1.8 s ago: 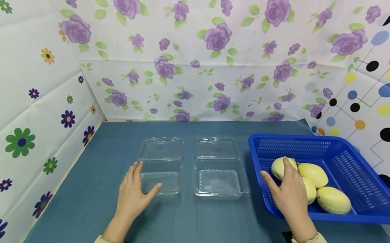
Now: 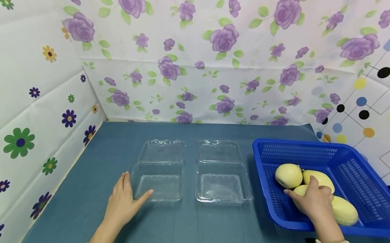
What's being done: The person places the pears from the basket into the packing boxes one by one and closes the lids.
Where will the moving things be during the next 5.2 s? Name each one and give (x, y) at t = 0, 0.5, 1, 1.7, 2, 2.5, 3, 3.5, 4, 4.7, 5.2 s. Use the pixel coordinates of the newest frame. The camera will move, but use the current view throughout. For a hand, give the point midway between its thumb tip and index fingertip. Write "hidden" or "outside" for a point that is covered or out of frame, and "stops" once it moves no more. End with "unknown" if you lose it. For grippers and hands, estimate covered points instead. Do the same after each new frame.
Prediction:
pale yellow pear: (305, 195) (304, 196) (303, 197) (303, 198) (303, 197) (302, 193) (298, 188) (295, 183) (283, 177) (256, 175) (233, 176)
right hand: (294, 181) (294, 192) (295, 195) (296, 197) (297, 196) (297, 190) (294, 184) (291, 178) (278, 173) (252, 171) (230, 172)

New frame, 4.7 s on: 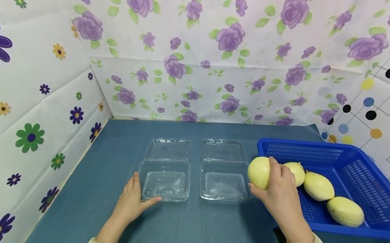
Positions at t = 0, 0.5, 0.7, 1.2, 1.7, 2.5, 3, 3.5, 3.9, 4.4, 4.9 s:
pale yellow pear: (262, 173) (240, 173) (233, 174) (218, 174) (204, 175) (185, 176) (173, 176) (166, 176) (160, 176) (158, 177) (154, 177)
right hand: (257, 170) (235, 170) (229, 171) (214, 171) (201, 173) (182, 175) (171, 174) (164, 174) (158, 174) (156, 175) (152, 175)

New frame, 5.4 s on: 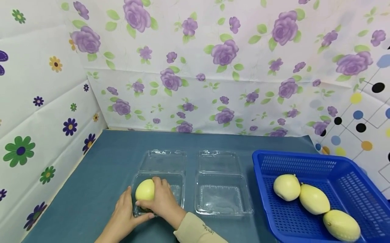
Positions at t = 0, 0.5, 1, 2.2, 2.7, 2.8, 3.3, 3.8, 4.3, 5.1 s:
pale yellow pear: (146, 192) (150, 191) (154, 190) (159, 190) stops
right hand: (144, 188) (147, 188) (148, 186) (154, 175) (162, 172) (165, 171) (179, 169) (193, 170) (215, 173) (238, 175)

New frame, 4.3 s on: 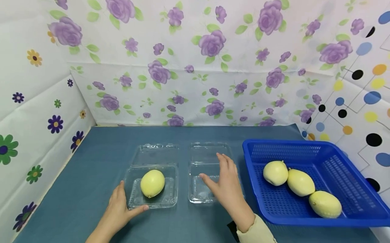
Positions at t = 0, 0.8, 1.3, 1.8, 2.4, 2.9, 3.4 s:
right hand: (207, 163) (229, 164) (240, 164) (253, 166) (267, 171) (281, 175) (296, 181)

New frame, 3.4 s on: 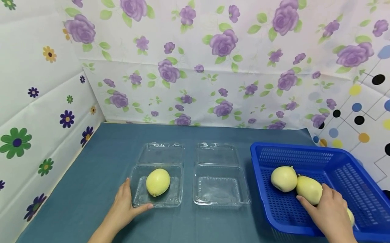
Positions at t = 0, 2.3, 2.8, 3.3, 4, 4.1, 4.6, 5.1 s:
pale yellow pear: (343, 216) hidden hidden (335, 213) (332, 208) (331, 207) (323, 201) (310, 196)

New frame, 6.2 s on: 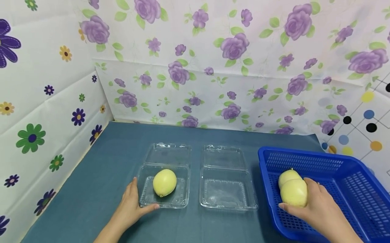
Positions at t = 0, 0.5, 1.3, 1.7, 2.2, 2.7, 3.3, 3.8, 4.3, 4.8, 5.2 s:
pale yellow pear: (295, 194) (284, 190) (258, 185) (245, 187) (226, 186) (211, 184) (191, 182) (185, 180) (181, 178) (177, 179) (174, 181)
right hand: (287, 189) (276, 185) (250, 180) (239, 182) (221, 182) (206, 181) (188, 180) (182, 177) (178, 174) (173, 175) (171, 179)

